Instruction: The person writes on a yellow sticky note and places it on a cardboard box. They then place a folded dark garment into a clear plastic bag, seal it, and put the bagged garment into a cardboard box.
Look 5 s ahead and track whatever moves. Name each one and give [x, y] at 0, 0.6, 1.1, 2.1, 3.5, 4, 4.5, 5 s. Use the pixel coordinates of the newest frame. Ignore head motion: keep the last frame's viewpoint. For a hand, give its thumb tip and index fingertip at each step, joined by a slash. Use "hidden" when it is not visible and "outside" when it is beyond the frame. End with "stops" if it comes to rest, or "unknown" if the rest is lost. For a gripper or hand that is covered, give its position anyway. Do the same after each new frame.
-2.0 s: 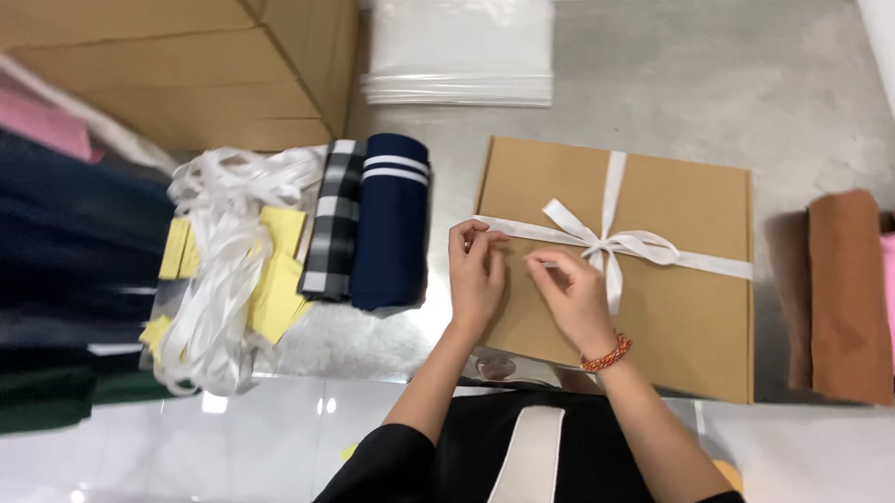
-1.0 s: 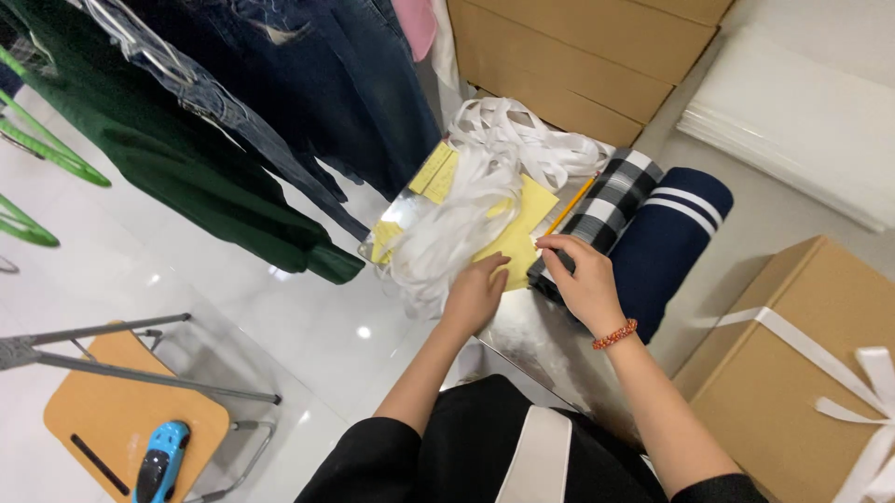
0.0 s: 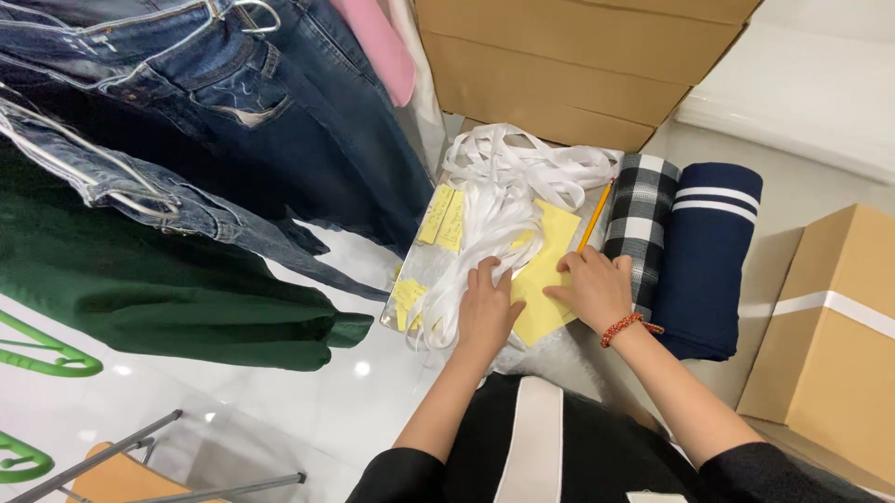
yellow sticky note: [540, 298] [540, 298] [544, 299] [551, 297] [548, 272] [563, 247] [558, 248] [551, 261]
left hand: [519, 309]/[506, 274] [513, 305]/[514, 275] [524, 277]/[527, 266] [531, 291]/[538, 266] [537, 249]/[537, 240] [536, 254]/[527, 225] [532, 258]/[525, 228] [522, 259]/[521, 232]
right hand: [545, 293]/[563, 272] [553, 272]/[554, 258] [554, 269]/[555, 265] [561, 260]/[556, 256] [564, 256]/[563, 236] [579, 242]/[585, 212] [582, 234]/[580, 222] [568, 243]/[574, 218]

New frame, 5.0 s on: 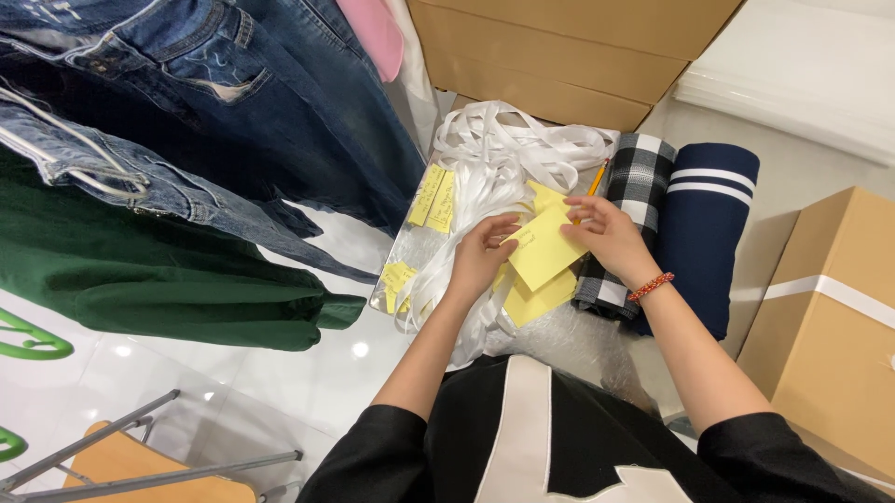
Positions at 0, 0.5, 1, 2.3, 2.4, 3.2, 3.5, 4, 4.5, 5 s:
yellow sticky note: [544, 247] [541, 250] [540, 260] [523, 240] [522, 240] [627, 277] [840, 334] outside outside outside
yellow pencil: [596, 183] [596, 183] [596, 183] [584, 203] [586, 205] [818, 257] outside outside outside outside
left hand: [515, 245]/[515, 217] [521, 233]/[523, 208] [530, 223]/[533, 210] [482, 234]/[484, 217] [481, 234]/[483, 217] [588, 258]/[583, 245] [796, 302]/[787, 286] outside outside outside
right hand: [562, 229]/[569, 203] [544, 232]/[532, 230] [553, 244]/[548, 230] [563, 217]/[601, 204] [565, 210]/[608, 204] [729, 275]/[715, 276] outside outside outside outside

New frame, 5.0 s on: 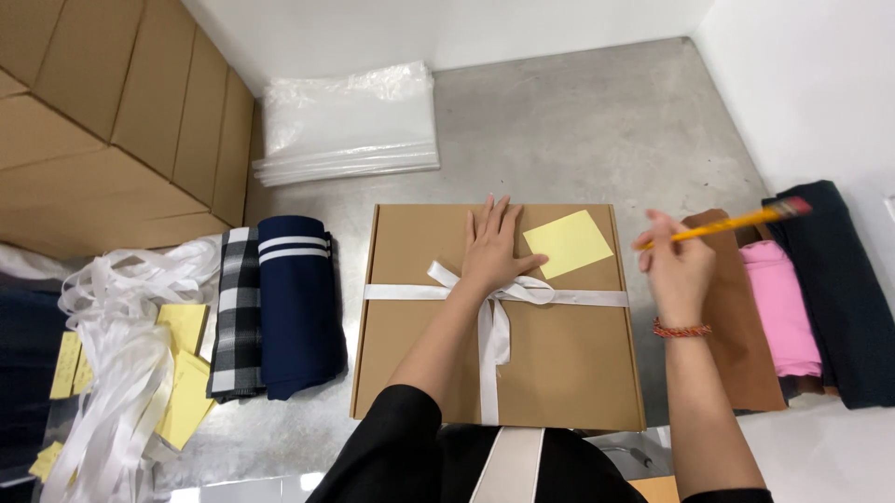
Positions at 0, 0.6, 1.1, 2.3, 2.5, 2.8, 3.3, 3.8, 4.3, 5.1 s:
yellow pencil: [723, 225] [606, 226] [603, 239] [600, 238] [602, 238] [605, 238] [607, 233] [614, 230] [628, 234] [621, 234]
left hand: [545, 262]/[520, 209] [544, 264]/[512, 201] [543, 265]/[503, 202] stops
right hand: [660, 222]/[648, 215] [539, 226]/[545, 226] [539, 244]/[545, 238] [542, 244]/[539, 238] [544, 244]/[541, 239] [546, 243]/[543, 238] [548, 242]/[546, 237] [552, 238]/[550, 235] [566, 233]/[565, 222] [558, 241]/[555, 234]

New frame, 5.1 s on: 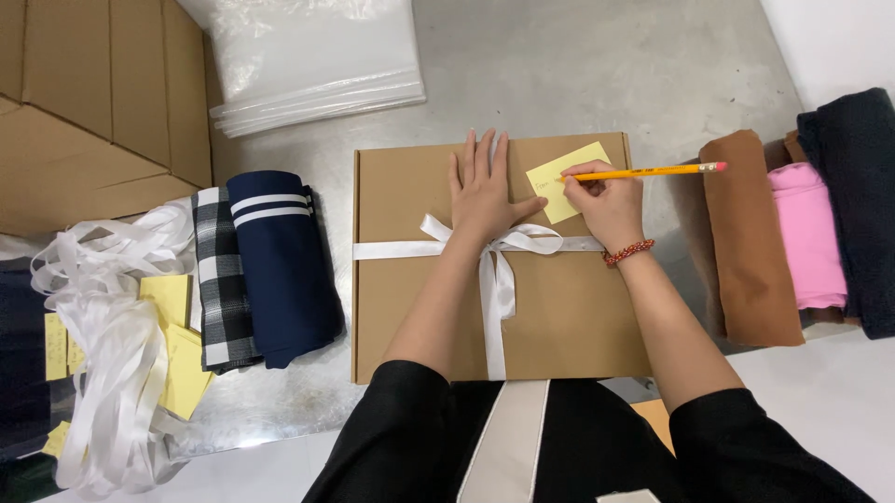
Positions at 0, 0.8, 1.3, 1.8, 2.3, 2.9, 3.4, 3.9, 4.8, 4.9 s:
yellow pencil: [642, 172] [644, 176] [648, 176] [650, 174] [683, 187] [645, 179] [628, 178] [627, 174] [656, 171] [639, 178]
right hand: [566, 181]/[563, 175] [572, 180]/[567, 174] [576, 180]/[571, 174] [579, 177]/[575, 172] [608, 154]/[609, 145] [569, 178]/[565, 170] [549, 193]/[548, 186] [553, 193]/[550, 189] [570, 175]/[569, 167] [560, 186]/[558, 177]

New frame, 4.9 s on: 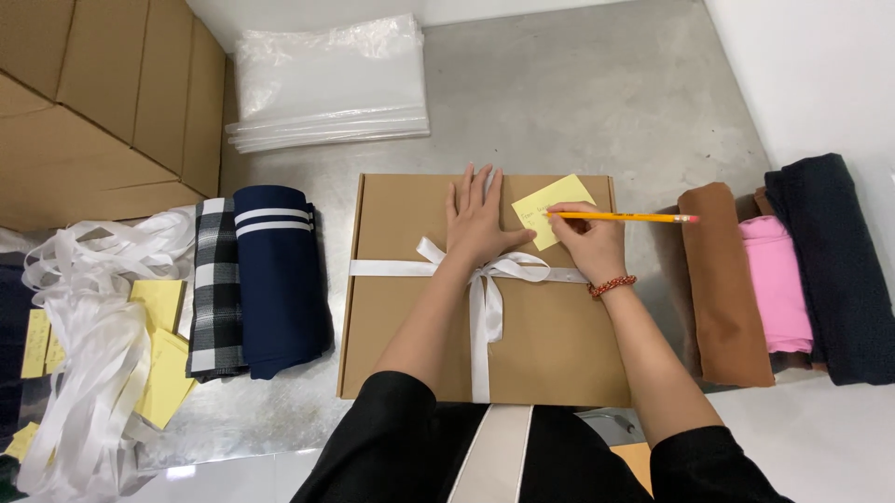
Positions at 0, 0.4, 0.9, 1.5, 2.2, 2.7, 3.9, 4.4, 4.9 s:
yellow sticky note: [551, 208] [551, 208] [551, 208] [551, 208] [551, 208] [551, 208] [550, 211] [548, 215] [538, 195]
yellow pencil: [622, 217] [618, 212] [621, 210] [624, 208] [631, 206] [635, 207] [646, 223] [616, 235] [612, 238]
left hand: [537, 238]/[499, 172] [536, 238]/[499, 172] [536, 239]/[499, 172] [535, 240]/[499, 173] [533, 237]/[504, 163] [535, 237]/[505, 173] [527, 234]/[513, 199] [523, 235]/[513, 199] [509, 217]/[500, 198]
right hand: [551, 219]/[549, 210] [548, 226]/[546, 219] [555, 223]/[551, 218] [561, 221]/[555, 216] [565, 220]/[559, 214] [569, 219]/[562, 213] [586, 197]/[583, 191] [598, 194]/[593, 170] [590, 200]/[584, 176]

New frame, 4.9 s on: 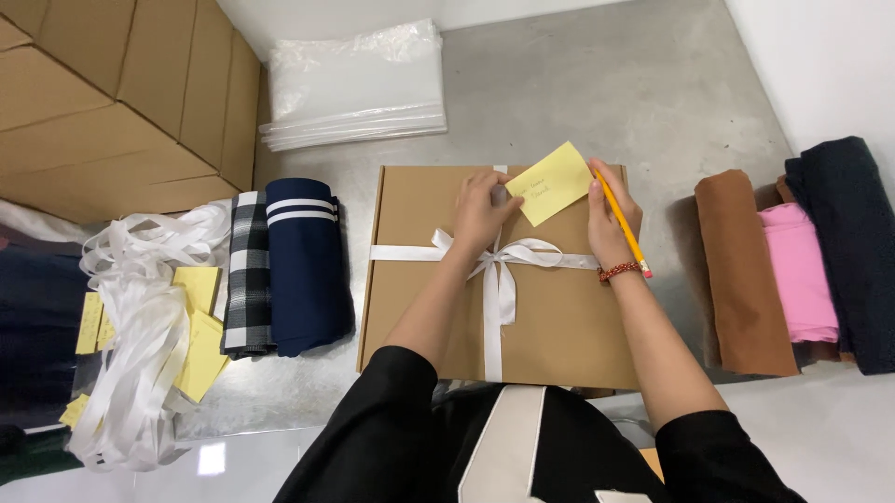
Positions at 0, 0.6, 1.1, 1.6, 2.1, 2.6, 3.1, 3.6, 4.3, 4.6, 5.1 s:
yellow sticky note: [550, 183] [450, 185] [466, 208] [479, 213] stops
yellow pencil: [621, 219] [620, 213] [621, 217] [543, 222] [540, 225] [528, 224] [412, 225] [204, 308] hidden hidden hidden
left hand: [522, 204]/[513, 186] [418, 191]/[419, 168] [432, 214]/[438, 188] [446, 217]/[453, 193] [451, 220]/[458, 196] [451, 220]/[449, 182] [418, 213]/[428, 232] [205, 301]/[207, 303] [227, 267]/[229, 274] [279, 233]/[281, 242] [380, 253]/[361, 226]
right hand: [599, 183]/[593, 160] [592, 183]/[582, 165] [588, 185]/[576, 169] [522, 191]/[505, 185] [520, 190]/[503, 188] [509, 194]/[496, 191] [425, 220]/[404, 173] [229, 294]/[187, 251] [267, 287]/[235, 260] [325, 276]/[289, 244] [591, 287]/[624, 263]

